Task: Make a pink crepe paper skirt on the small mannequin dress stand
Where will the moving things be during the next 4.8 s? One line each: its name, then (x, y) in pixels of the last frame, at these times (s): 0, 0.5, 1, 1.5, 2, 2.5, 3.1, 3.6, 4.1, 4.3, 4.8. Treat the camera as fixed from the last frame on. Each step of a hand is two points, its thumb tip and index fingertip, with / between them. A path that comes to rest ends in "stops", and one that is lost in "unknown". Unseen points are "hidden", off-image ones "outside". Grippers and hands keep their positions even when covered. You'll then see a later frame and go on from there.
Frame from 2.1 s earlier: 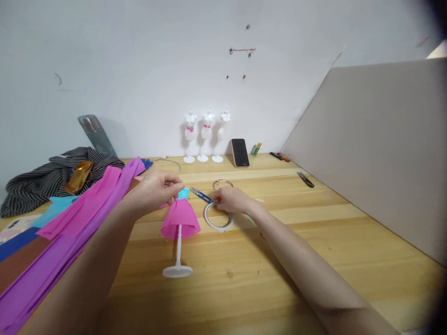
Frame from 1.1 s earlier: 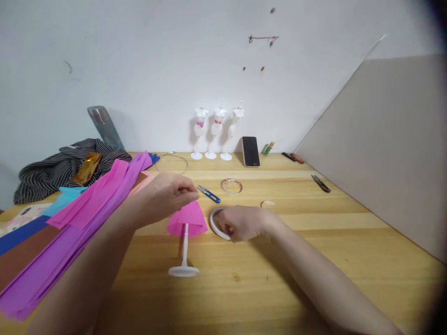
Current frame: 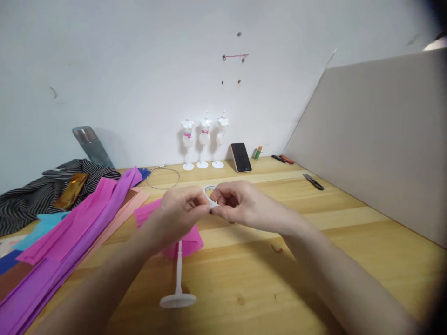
white tape roll: (216, 196) (228, 200) (221, 190) (208, 182) (203, 170) (198, 166) (210, 172) (209, 172) (198, 181) (193, 175) (212, 198)
blue thread snips: (203, 205) (203, 205) (203, 205) (203, 205) (205, 201) (215, 188) (215, 191) (213, 190) (210, 200) (221, 203) (232, 233)
left hand: (206, 207)/(204, 215) (200, 195)/(190, 195) (199, 184)/(197, 186) (186, 177)/(187, 179) (182, 174)/(179, 175) (183, 172)/(178, 178) (198, 178)/(194, 184) (202, 183)/(194, 189) (192, 175)/(187, 182) (184, 173)/(175, 179) (190, 186)/(185, 190)
right hand: (213, 209)/(219, 212) (221, 175)/(221, 190) (225, 168)/(219, 172) (211, 193)/(208, 191) (213, 207)/(209, 208) (212, 178)/(208, 194) (208, 179)/(206, 192) (208, 183)/(209, 194) (201, 190)/(203, 203) (215, 212)/(224, 212) (233, 203)/(218, 201)

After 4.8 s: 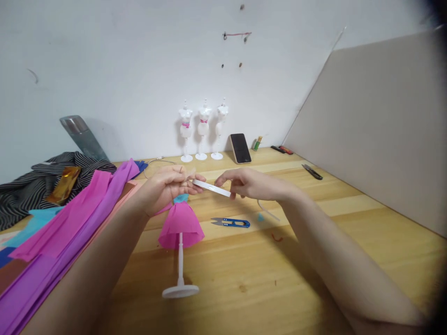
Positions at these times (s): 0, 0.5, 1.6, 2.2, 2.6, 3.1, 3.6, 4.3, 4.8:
small mannequin stand with pink skirt and blue top: (181, 225) (181, 225) (179, 227) (181, 222) (191, 221) (192, 225) (189, 230) stops
white tape roll: (212, 189) (217, 197) (221, 206) stops
short strip of double-sided tape: hidden hidden (140, 157) (141, 162) (178, 171) (187, 178) (198, 181) (211, 196) (227, 168)
left hand: (190, 177)/(185, 181) (187, 176)/(180, 182) (143, 154)/(130, 165) (143, 169)/(132, 180) (177, 194)/(166, 198) (186, 197)/(178, 200) (198, 198)/(188, 203) (206, 215)/(197, 217) (195, 185)/(195, 186)
right hand: (234, 194)/(219, 192) (240, 204)/(233, 209) (175, 185)/(181, 186) (214, 190)/(222, 193) (222, 197)/(228, 200) (222, 188)/(226, 188) (220, 181)/(212, 179) (216, 188)/(222, 193) (237, 162)/(245, 170)

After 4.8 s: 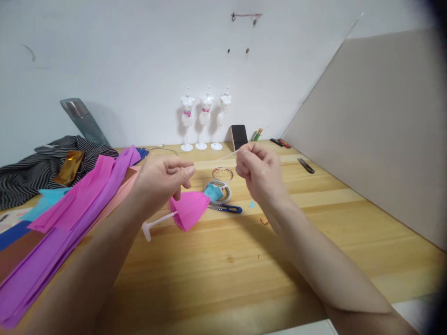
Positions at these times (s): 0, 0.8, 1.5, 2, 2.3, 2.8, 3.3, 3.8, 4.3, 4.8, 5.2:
short strip of double-sided tape: (226, 157) (198, 231) (194, 222) (199, 221) (198, 207) (191, 224) (195, 223) (190, 213) (194, 231) (200, 212) (192, 217)
left hand: (196, 172)/(195, 173) (175, 231)/(177, 224) (186, 230)/(182, 226) (194, 228)/(188, 234) (182, 206)/(180, 205) (184, 221)/(176, 217) (188, 222)/(184, 223) (184, 224)/(183, 224) (182, 222)/(183, 223) (183, 223)/(182, 224) (183, 223)/(181, 227)
right hand: (234, 152)/(242, 160) (196, 227)/(206, 228) (205, 213)/(215, 222) (205, 216)/(212, 224) (209, 197)/(215, 205) (198, 218)/(203, 223) (202, 212)/(208, 219) (199, 207)/(201, 213) (202, 219)/(206, 226) (210, 214)/(211, 222) (203, 213)/(207, 218)

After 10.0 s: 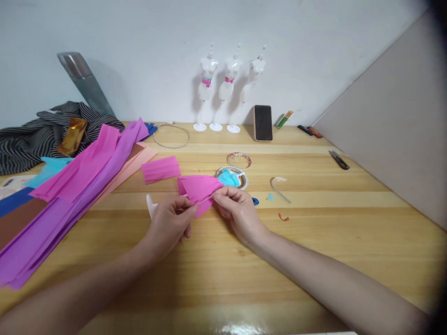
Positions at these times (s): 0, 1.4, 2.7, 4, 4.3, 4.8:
right hand: (213, 194)/(216, 201) (221, 191)/(215, 198) (219, 206)/(204, 207) (222, 197)/(209, 193) (217, 209)/(202, 207) (219, 198)/(210, 197)

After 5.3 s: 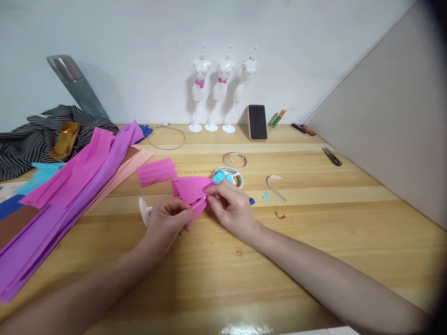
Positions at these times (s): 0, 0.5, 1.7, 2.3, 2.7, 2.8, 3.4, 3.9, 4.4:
right hand: (212, 195)/(206, 197) (215, 198)/(210, 199) (216, 197)/(204, 191) (211, 195)/(201, 188) (212, 197)/(201, 188) (212, 196)/(201, 187) (213, 195)/(201, 184) (212, 195)/(200, 186) (212, 194)/(204, 188)

